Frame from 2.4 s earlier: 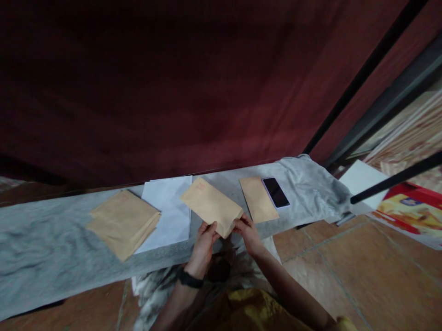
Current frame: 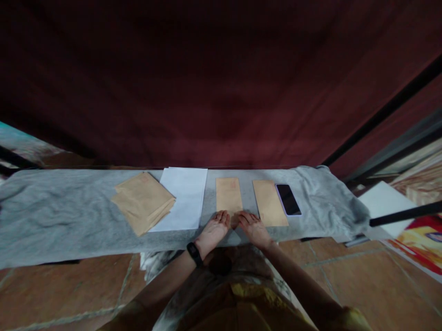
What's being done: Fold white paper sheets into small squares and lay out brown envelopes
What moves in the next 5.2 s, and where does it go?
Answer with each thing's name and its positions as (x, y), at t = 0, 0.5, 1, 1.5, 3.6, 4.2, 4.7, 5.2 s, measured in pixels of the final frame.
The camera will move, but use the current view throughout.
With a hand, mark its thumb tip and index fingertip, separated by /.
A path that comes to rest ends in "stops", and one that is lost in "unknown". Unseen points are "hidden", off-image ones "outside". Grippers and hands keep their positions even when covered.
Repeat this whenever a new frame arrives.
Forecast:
left hand: (223, 227)/(234, 222) (238, 206)/(240, 195) (242, 198)/(241, 187) (232, 233)/(236, 220) (224, 222)/(228, 208) (241, 200)/(243, 188) (246, 201)/(247, 191) (246, 219)/(248, 206)
right hand: (242, 224)/(235, 218) (240, 223)/(236, 217) (239, 224)/(236, 217) (237, 215)/(231, 209) (241, 226)/(236, 227) (236, 235)/(236, 218) (235, 235)/(236, 218) (240, 238)/(239, 225)

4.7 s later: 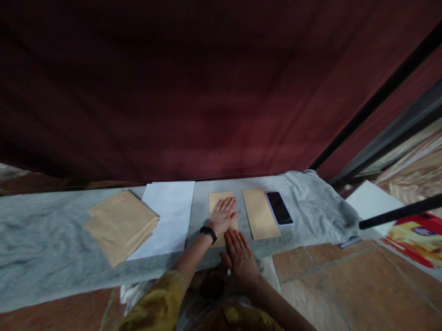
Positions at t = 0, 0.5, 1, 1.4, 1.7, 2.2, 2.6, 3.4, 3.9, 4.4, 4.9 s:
brown envelope: (223, 218) (223, 218) (222, 219) (222, 218) (221, 218) (223, 218) (225, 218) (233, 209) (262, 213) stops
left hand: (236, 214)/(237, 202) (237, 234)/(238, 220) (232, 267)/(235, 243) (231, 268)/(233, 245) (230, 269)/(234, 246) (225, 271)/(227, 247) (216, 243)/(215, 234) (229, 233)/(223, 231) (256, 228)/(252, 228) (254, 232)/(252, 226) (225, 234)/(225, 224)
right hand: (226, 254)/(225, 235) (231, 257)/(229, 241) (237, 256)/(231, 242) (224, 222)/(226, 209) (226, 218)/(230, 206) (230, 249)/(233, 231) (232, 259)/(235, 239) (253, 241)/(252, 233) (268, 229)/(265, 238) unknown

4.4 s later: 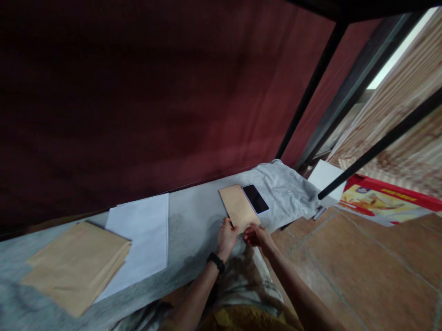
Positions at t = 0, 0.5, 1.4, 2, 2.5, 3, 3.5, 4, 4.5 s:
white paper sheet: (139, 239) (139, 239) (137, 239) (189, 240) (196, 229) (195, 229) (196, 227) (197, 228) (199, 230)
left hand: (236, 228)/(234, 223) (208, 238)/(206, 228) (153, 264)/(155, 265) (219, 259)/(224, 248) (195, 269)/(203, 247) (205, 264)/(204, 245) (193, 248)/(186, 233) (195, 236)/(189, 221) (195, 212)/(195, 200)

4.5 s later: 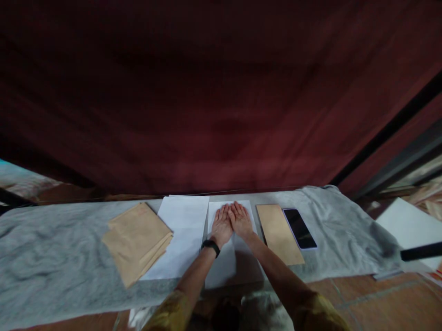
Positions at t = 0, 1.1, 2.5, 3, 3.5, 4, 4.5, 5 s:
white paper sheet: (232, 242) (233, 238) (233, 246) (238, 252) (233, 243) (233, 249) stops
left hand: (230, 221)/(232, 208) (230, 261)/(230, 240) (212, 282)/(222, 277) (211, 268)/(213, 257) (210, 257)/(206, 241) (211, 259)/(208, 241) (212, 259)/(211, 243) (227, 260)/(230, 244)
right hand: (232, 215)/(229, 207) (229, 243)/(230, 228) (263, 288)/(262, 263) (270, 265)/(266, 263) (262, 259)/(260, 253) (262, 261)/(259, 244) (234, 258)/(234, 242) (235, 258)/(233, 241)

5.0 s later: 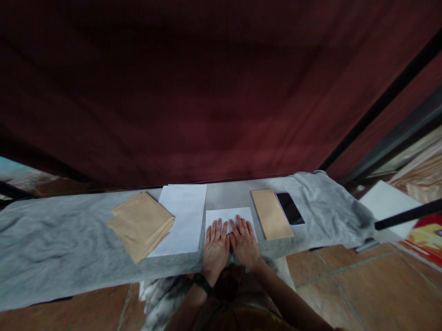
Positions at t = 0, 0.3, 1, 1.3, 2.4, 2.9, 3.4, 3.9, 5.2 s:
left hand: (225, 238)/(227, 224) (224, 238)/(227, 223) (224, 238)/(227, 223) (224, 238)/(227, 223) (225, 238)/(227, 223) (227, 237)/(227, 222) (229, 237)/(226, 222) (228, 237)/(227, 222) (223, 228)/(216, 215)
right hand: (232, 236)/(230, 222) (232, 235)/(231, 221) (231, 235)/(231, 220) (231, 235)/(231, 221) (230, 234)/(230, 221) (237, 229)/(239, 216) (237, 229)/(239, 216) (238, 229)/(240, 216) (234, 226)/(238, 213)

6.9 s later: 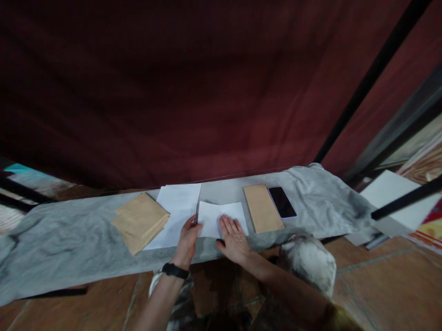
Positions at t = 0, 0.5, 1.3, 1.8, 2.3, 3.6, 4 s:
white paper sheet: (222, 219) (233, 204) (221, 217) (224, 219) stops
left hand: (205, 223)/(200, 217) (220, 221)/(217, 220) (207, 220)/(202, 205) (210, 222)/(203, 205) (225, 220)/(222, 209) (213, 221)/(207, 211) (225, 219)/(222, 208)
right hand: (218, 241)/(220, 220) (241, 206)/(234, 203) (242, 217)/(240, 204) (229, 221)/(228, 210) (231, 221)/(232, 209) stops

